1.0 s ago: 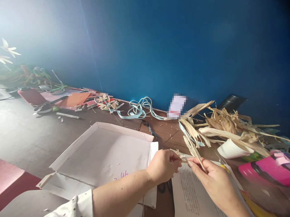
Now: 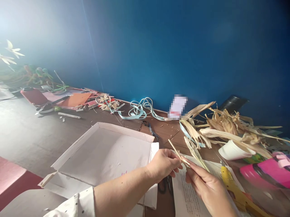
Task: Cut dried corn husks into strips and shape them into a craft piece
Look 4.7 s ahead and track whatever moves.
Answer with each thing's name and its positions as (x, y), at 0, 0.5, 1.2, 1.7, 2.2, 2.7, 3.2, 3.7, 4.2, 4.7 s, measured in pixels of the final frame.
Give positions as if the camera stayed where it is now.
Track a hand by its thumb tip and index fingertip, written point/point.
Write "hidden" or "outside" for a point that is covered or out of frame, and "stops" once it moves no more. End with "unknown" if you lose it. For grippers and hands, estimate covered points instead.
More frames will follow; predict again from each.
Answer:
thin wooden stick: (179, 155) (196, 149) (181, 156) (204, 156) (181, 158) (187, 160) (202, 155) (191, 160) stops
large black-handled scissors: (165, 183) (165, 183) (165, 183) (165, 183) (165, 183) (165, 183) (165, 183) (165, 183) (164, 172) (173, 174)
small corn husk strip: (184, 160) (184, 157) (186, 160) (185, 158) (182, 160) (187, 161) (181, 150) (170, 136) (172, 136) (171, 134)
left hand: (181, 162)/(180, 164) (179, 161)/(178, 162) (186, 161)/(182, 164) (181, 162)/(180, 165) (183, 166)/(180, 168) (187, 164)/(181, 167) (177, 152)/(175, 156) (169, 138)/(166, 143) (170, 140)/(168, 144) (169, 138)/(166, 142)
right hand: (189, 167)/(182, 158) (203, 164)/(200, 151) (191, 169)/(184, 163) (207, 165)/(203, 155) (190, 176)/(182, 164) (194, 174)/(186, 163) (205, 165)/(200, 156) (175, 175)/(171, 168) (170, 177)/(167, 178) (175, 166)/(173, 170)

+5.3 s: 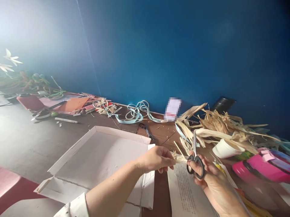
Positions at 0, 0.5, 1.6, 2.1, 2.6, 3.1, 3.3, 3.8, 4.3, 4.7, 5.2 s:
large black-handled scissors: (195, 160) (193, 160) (191, 182) (191, 184) (192, 184) (193, 184) (195, 183) (193, 184) (193, 185) (198, 171) (194, 162)
left hand: (177, 164)/(172, 165) (177, 161)/(173, 161) (182, 157)/(172, 158) (181, 159)/(172, 160) (181, 157)/(173, 159) (181, 158)/(174, 160) (180, 157)/(174, 160) (181, 159)/(174, 162) (181, 159)/(174, 163) (180, 158)/(173, 162) (180, 162)/(176, 158)
right hand: (190, 161)/(191, 153) (184, 161)/(189, 155) (190, 187)/(182, 182) (197, 196)/(183, 184) unknown

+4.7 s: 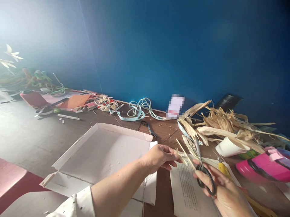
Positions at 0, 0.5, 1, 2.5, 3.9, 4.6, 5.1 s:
thin wooden stick: (188, 157) (188, 157) (188, 157) (182, 145) (176, 150) (194, 147) (184, 141)
large black-handled scissors: (202, 169) (197, 160) (194, 174) (170, 180) stops
small corn husk strip: (184, 159) (185, 156) (169, 136) (178, 146) (183, 155) hidden hidden
left hand: (183, 156)/(176, 159) (183, 160)/(179, 156) (165, 139)/(164, 141) (176, 147)/(171, 151) (181, 157)/(176, 159) (171, 156)/(169, 163) (170, 156)/(170, 163)
right hand: (194, 171)/(193, 162) (187, 164)/(192, 153) (187, 175)/(185, 170) (189, 159)/(182, 160) (183, 165)/(179, 154) (197, 156)/(198, 161) (191, 153)/(193, 153)

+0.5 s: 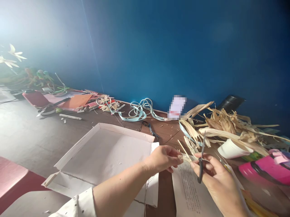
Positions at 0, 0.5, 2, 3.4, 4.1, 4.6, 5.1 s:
thin wooden stick: (188, 156) (188, 156) (185, 146) (179, 151) (196, 148) (186, 142) (199, 140)
large black-handled scissors: (201, 162) (198, 177) (174, 182) stops
small corn husk strip: (187, 158) (171, 137) (180, 147) (185, 156) hidden hidden hidden
left hand: (186, 162)/(181, 158) (167, 140)/(166, 142) (179, 149)/(173, 152) (184, 158)/(178, 160) (173, 157)/(171, 164) (172, 158)/(172, 164) (176, 158)/(175, 165)
right hand: (190, 166)/(195, 155) (189, 177)/(187, 172) (191, 160)/(185, 162) (185, 166)/(181, 155) (200, 157)/(200, 163) (193, 154)/(195, 154) (193, 149)/(194, 153)

